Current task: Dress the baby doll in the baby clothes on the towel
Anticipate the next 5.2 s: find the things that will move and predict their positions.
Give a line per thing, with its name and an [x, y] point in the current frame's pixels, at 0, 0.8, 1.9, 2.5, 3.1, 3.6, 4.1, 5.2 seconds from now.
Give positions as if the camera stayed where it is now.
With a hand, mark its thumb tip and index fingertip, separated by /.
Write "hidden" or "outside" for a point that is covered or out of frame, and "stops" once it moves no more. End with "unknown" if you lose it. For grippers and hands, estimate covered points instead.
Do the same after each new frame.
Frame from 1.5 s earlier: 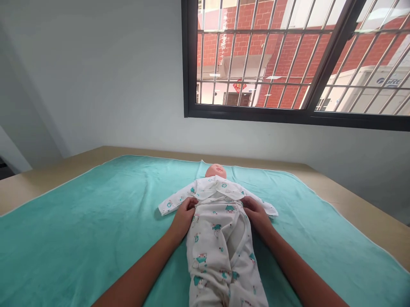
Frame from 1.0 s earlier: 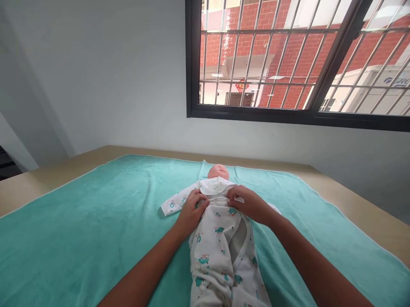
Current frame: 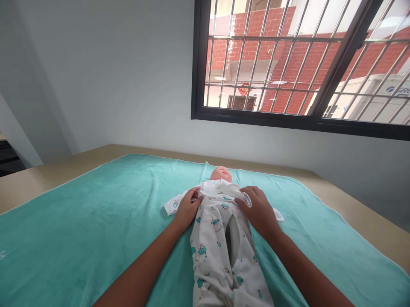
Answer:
baby doll: [220, 203] [220, 203] [227, 207] [228, 209] [235, 203] [232, 209] [228, 218] [228, 218]
white printed baby pants: [224, 249] [227, 259] [228, 252] [232, 255] [248, 248] [248, 265] [248, 265] [245, 276]
white printed baby shirt: [219, 188] [226, 197] [228, 193] [229, 194] [233, 188] [233, 199] [231, 204] [232, 208]
left hand: [203, 195]/[204, 191] [211, 215]/[201, 225] [209, 223]/[205, 211] [211, 221]/[210, 208] [232, 219]/[228, 207] [217, 222]/[215, 227] [195, 240]/[192, 249] [228, 284]/[228, 282]
right hand: [239, 198]/[239, 194] [251, 232]/[248, 234] [252, 229]/[246, 227] [254, 221]/[250, 223] [252, 234]/[246, 226] [252, 231]/[244, 224] [254, 237]/[244, 225] [256, 262]/[255, 266]

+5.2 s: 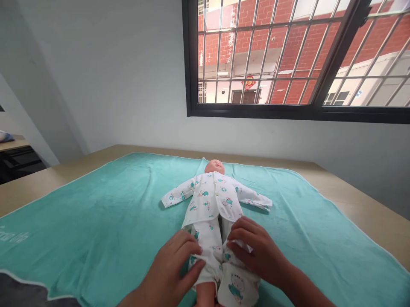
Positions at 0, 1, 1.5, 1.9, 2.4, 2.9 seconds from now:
right hand: [230, 242]/[229, 246] outside [230, 250]/[230, 260] [234, 234]/[226, 234] [215, 225]/[214, 226] [229, 225]/[225, 226]

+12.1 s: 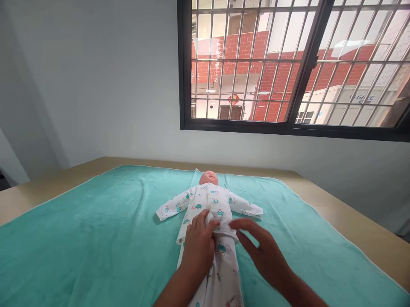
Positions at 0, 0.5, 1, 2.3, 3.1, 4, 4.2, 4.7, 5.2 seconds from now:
white printed baby pants: [218, 273] [218, 273] [218, 273] [218, 273] [205, 273] [200, 272] [194, 271] [202, 271] [207, 269]
left hand: [206, 240]/[220, 225] [183, 196]/[184, 189] [164, 206]/[170, 197] [163, 204]/[170, 196] [168, 204]/[174, 198] stops
right hand: [237, 235]/[230, 230] [228, 227]/[221, 219] [258, 213]/[259, 207] [233, 225]/[230, 225] [216, 252]/[215, 260] [202, 301]/[214, 299] [201, 306]/[204, 298] outside/[226, 306] [223, 250]/[225, 265]

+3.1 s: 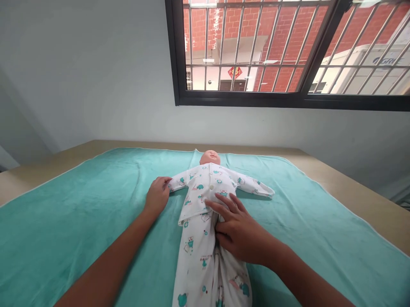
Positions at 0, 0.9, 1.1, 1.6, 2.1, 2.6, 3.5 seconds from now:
white printed baby pants: [210, 260] [205, 257] [198, 256] [207, 254] [213, 227] stops
left hand: [167, 186]/[172, 180] [167, 186]/[173, 182] [168, 187]/[174, 182] [168, 187]/[175, 182] [167, 186]/[175, 182] [166, 193]/[170, 194] [158, 187]/[162, 184]
right hand: [221, 233]/[220, 242] [208, 285]/[220, 280] [207, 291]/[210, 281] [213, 296]/[234, 288] [231, 234]/[233, 249] [240, 198]/[242, 204] [260, 188]/[259, 189]

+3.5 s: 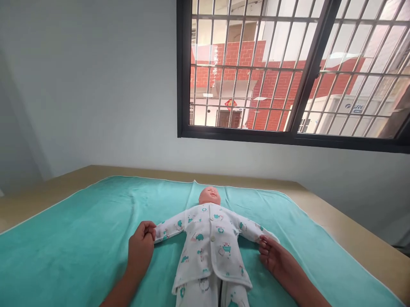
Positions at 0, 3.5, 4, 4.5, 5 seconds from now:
white printed baby shirt: [211, 239] [220, 251] [220, 251] [211, 242] [210, 242]
crumpled white garment: hidden [366, 275] [331, 278] [330, 271] [330, 271]
left hand: [151, 235]/[156, 230] [220, 232]/[217, 218] [201, 205]/[202, 203] [206, 207]/[211, 204] [208, 211]/[212, 204]
right hand: [263, 239]/[262, 239] [364, 289]/[361, 253] [335, 282]/[332, 256] [213, 208]/[216, 214] [212, 205]/[212, 211]

